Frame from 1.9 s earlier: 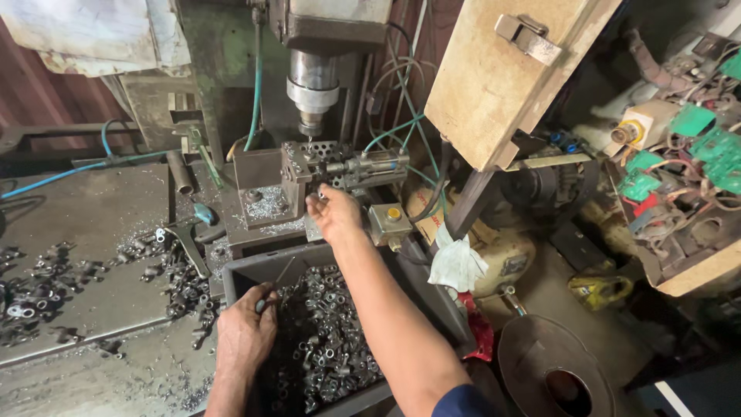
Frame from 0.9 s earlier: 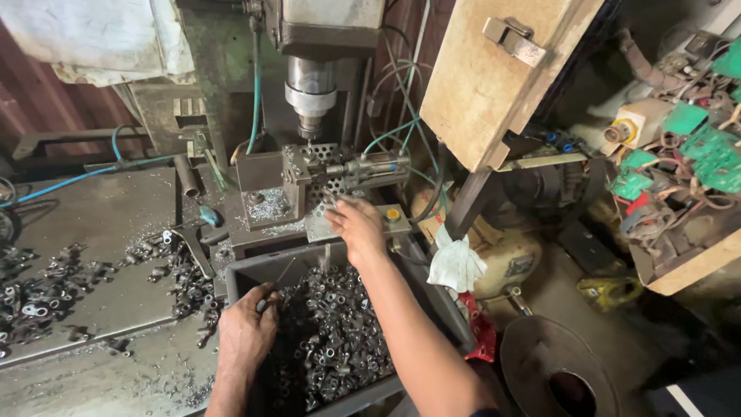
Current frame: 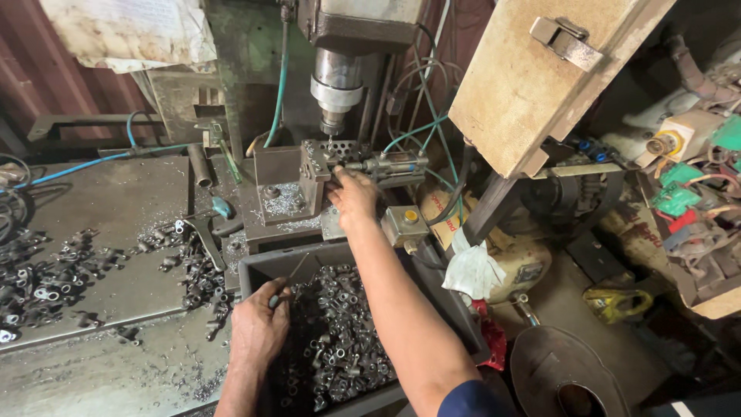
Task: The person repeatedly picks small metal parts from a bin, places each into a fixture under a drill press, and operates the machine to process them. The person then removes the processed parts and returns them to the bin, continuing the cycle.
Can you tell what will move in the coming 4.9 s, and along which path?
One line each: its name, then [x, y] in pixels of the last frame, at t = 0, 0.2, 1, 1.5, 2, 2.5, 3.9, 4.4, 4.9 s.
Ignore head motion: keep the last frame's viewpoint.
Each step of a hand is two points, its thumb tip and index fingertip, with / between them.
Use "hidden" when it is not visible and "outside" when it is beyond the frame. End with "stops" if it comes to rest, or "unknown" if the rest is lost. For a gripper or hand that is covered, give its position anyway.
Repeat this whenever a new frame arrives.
thin screwdriver-like pick tool: [286, 284] [286, 282] [259, 284] [187, 333] [193, 323] [203, 356] [317, 350] [327, 344] [332, 341]
left hand: [286, 290]/[283, 280] [286, 289]/[282, 279] [264, 288]/[261, 275] [221, 334]/[203, 317] [219, 330]/[212, 318] [200, 334]/[194, 329] [323, 376]/[325, 353] [329, 371]/[330, 361] [336, 366]/[336, 346]
right hand: [339, 166]/[340, 168] [349, 187]/[351, 182] [371, 336]/[383, 303] [366, 357]/[372, 328] [367, 353]/[374, 327] [361, 352]/[370, 327] [351, 359]/[353, 340] [357, 358]/[357, 336] [358, 348]/[367, 330]

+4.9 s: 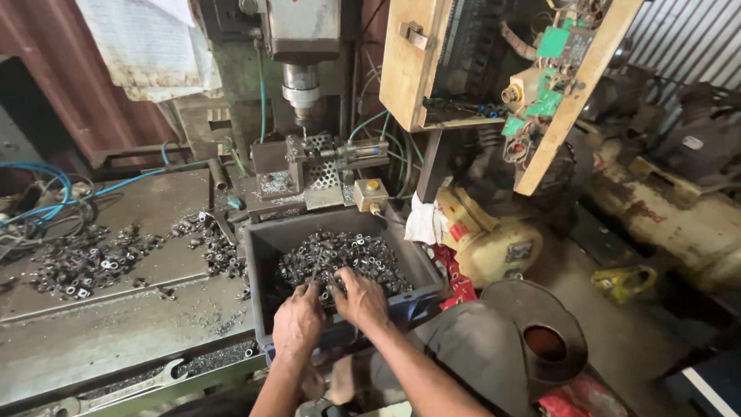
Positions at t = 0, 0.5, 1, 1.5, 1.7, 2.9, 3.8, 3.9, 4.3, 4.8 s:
thin screwdriver-like pick tool: [311, 283] [311, 280] [308, 280] hidden hidden [283, 188] [282, 248] [281, 248] [281, 246] [213, 270]
small metal ring-ended fitting: hidden hidden [337, 281] [332, 278] [332, 280] [330, 282] [315, 167] [315, 165] [308, 155] [308, 155]
left hand: [315, 301]/[316, 287] [316, 306]/[312, 282] [304, 293]/[306, 278] [291, 162]/[290, 166] [298, 164]/[295, 167] [290, 187]/[291, 188] [277, 264]/[282, 250] [277, 263]/[282, 249] [278, 263]/[281, 247] [221, 267]/[220, 259]
right hand: [332, 289]/[339, 274] [332, 283]/[341, 276] [336, 292]/[342, 289] [333, 295]/[338, 292] [333, 295]/[338, 292] [331, 298]/[337, 294] [321, 163]/[323, 163] [317, 161]/[318, 161] [360, 191]/[364, 180] [374, 218]/[385, 195]

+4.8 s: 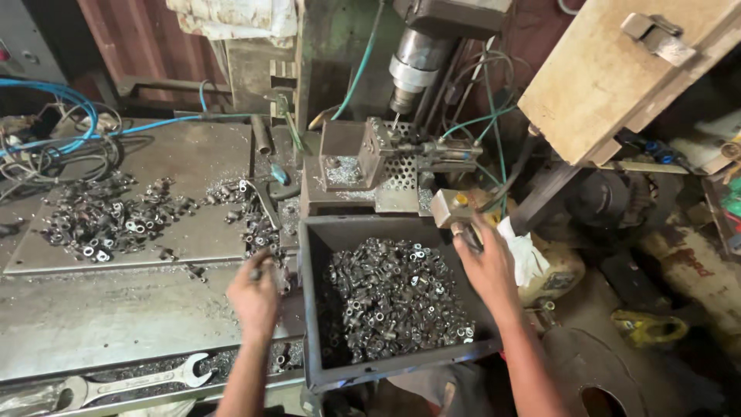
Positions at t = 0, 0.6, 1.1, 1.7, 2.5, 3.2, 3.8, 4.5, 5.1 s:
thin screwdriver-like pick tool: [258, 262] [236, 236] [246, 234] [234, 262] [385, 293] [384, 157] [353, 164] [339, 252] [342, 251]
small metal ring-ended fitting: hidden hidden hidden [245, 260] [411, 305] [453, 307] [438, 308] [385, 176] [396, 168]
left hand: [268, 260]/[268, 249] [245, 256]/[244, 241] [242, 248]/[251, 241] [248, 263]/[239, 259] [404, 300]/[391, 316] [381, 163]/[377, 158] [357, 169]/[363, 174] [331, 270]/[335, 252] [336, 263]/[336, 250]
right hand: [459, 243]/[477, 217] [458, 306]/[466, 289] [462, 309]/[470, 294] [461, 308]/[468, 293] [406, 320]/[408, 292] [436, 318]/[440, 298] [431, 316]/[433, 309] [388, 168]/[386, 170] [399, 173]/[400, 170]

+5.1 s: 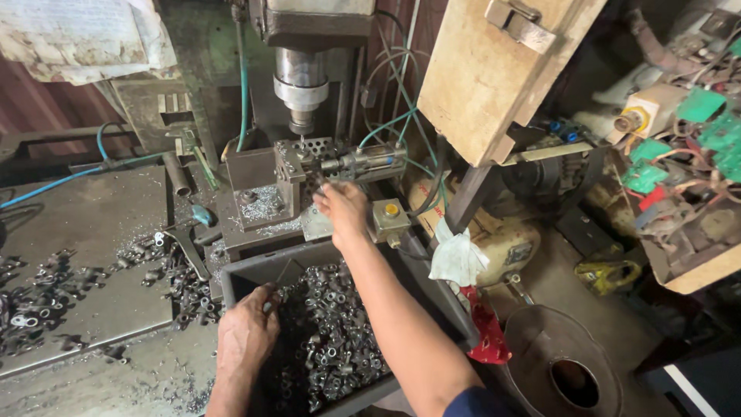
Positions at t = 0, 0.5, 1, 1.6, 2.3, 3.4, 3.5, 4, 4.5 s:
thin screwdriver-like pick tool: [278, 286] [275, 286] [274, 280] [169, 351] [220, 332] [354, 321] [351, 323] [327, 321] [278, 230]
small metal ring-ended fitting: [321, 183] [308, 167] stops
small metal ring-ended fitting: hidden hidden hidden hidden hidden [389, 334] [387, 331] [403, 309] [391, 312]
left hand: [272, 301]/[271, 286] [271, 300]/[271, 284] [268, 305]/[270, 281] [180, 346]/[177, 338] [205, 360]/[219, 336] [372, 323]/[369, 330] [370, 325]/[369, 333] [337, 319]/[338, 315] [286, 233]/[277, 225]
right hand: [327, 186]/[329, 183] [317, 200]/[320, 185] [382, 222]/[394, 197] [382, 328]/[386, 303] [378, 333]/[380, 315] [378, 337]/[380, 318] [377, 337]/[378, 319] [395, 318]/[395, 293] [398, 321]/[390, 311]

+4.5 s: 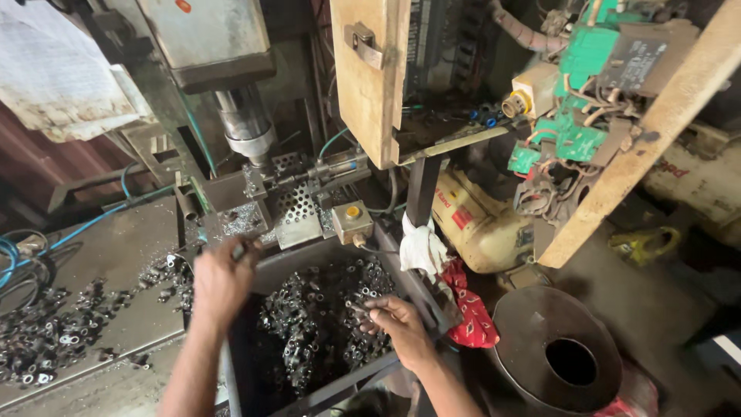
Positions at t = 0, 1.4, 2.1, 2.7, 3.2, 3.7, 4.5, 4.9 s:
thin screwdriver-like pick tool: [245, 244] [287, 347] [281, 340] [250, 355] [115, 343] [141, 356] [304, 313] [277, 333]
small metal ring-ended fitting: [359, 307] [294, 204] [271, 181] stops
small metal ring-ended fitting: hidden hidden hidden hidden hidden hidden [325, 322] [394, 283]
left hand: [252, 246]/[245, 240] [280, 385]/[281, 348] [275, 384]/[276, 341] [247, 360]/[247, 340] [133, 357]/[128, 342] [158, 368]/[162, 366] [307, 362]/[304, 328] [274, 375]/[280, 336]
right hand: [375, 314]/[367, 306] [302, 201]/[304, 199] [329, 218]/[332, 207] [349, 222]/[355, 203] unknown

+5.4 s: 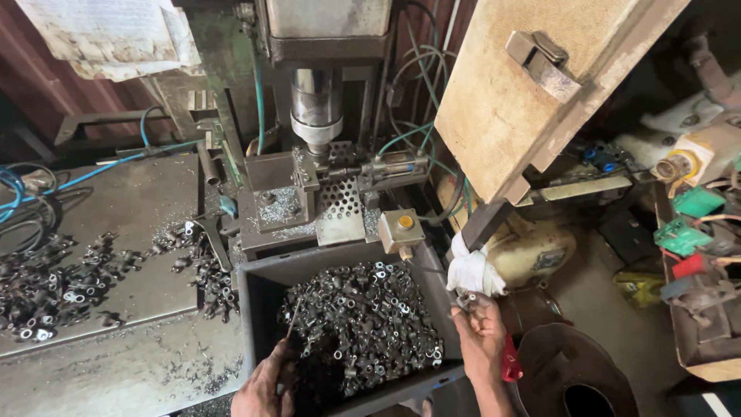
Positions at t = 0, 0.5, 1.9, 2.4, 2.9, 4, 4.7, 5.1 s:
thin screwdriver-like pick tool: [288, 332] [277, 339] [280, 352] [296, 349] [297, 351] [309, 189] [280, 338] [296, 340]
small metal ring-ended fitting: [467, 299] [455, 304] [399, 284] [329, 201] [332, 219] [432, 332] [419, 301] [339, 204]
left hand: [284, 379]/[281, 341] [284, 350]/[286, 327] [285, 353]/[288, 334] [290, 377]/[296, 337] [291, 381]/[297, 339] [294, 200]/[296, 198] [283, 341]/[290, 316] [289, 377]/[299, 333]
right hand: [456, 312]/[468, 296] [448, 316]/[452, 300] [411, 291]/[410, 284] [331, 190]/[331, 191] [340, 213]/[339, 212] [434, 341]/[435, 327] [427, 312]/[423, 300] [346, 202]/[346, 199]

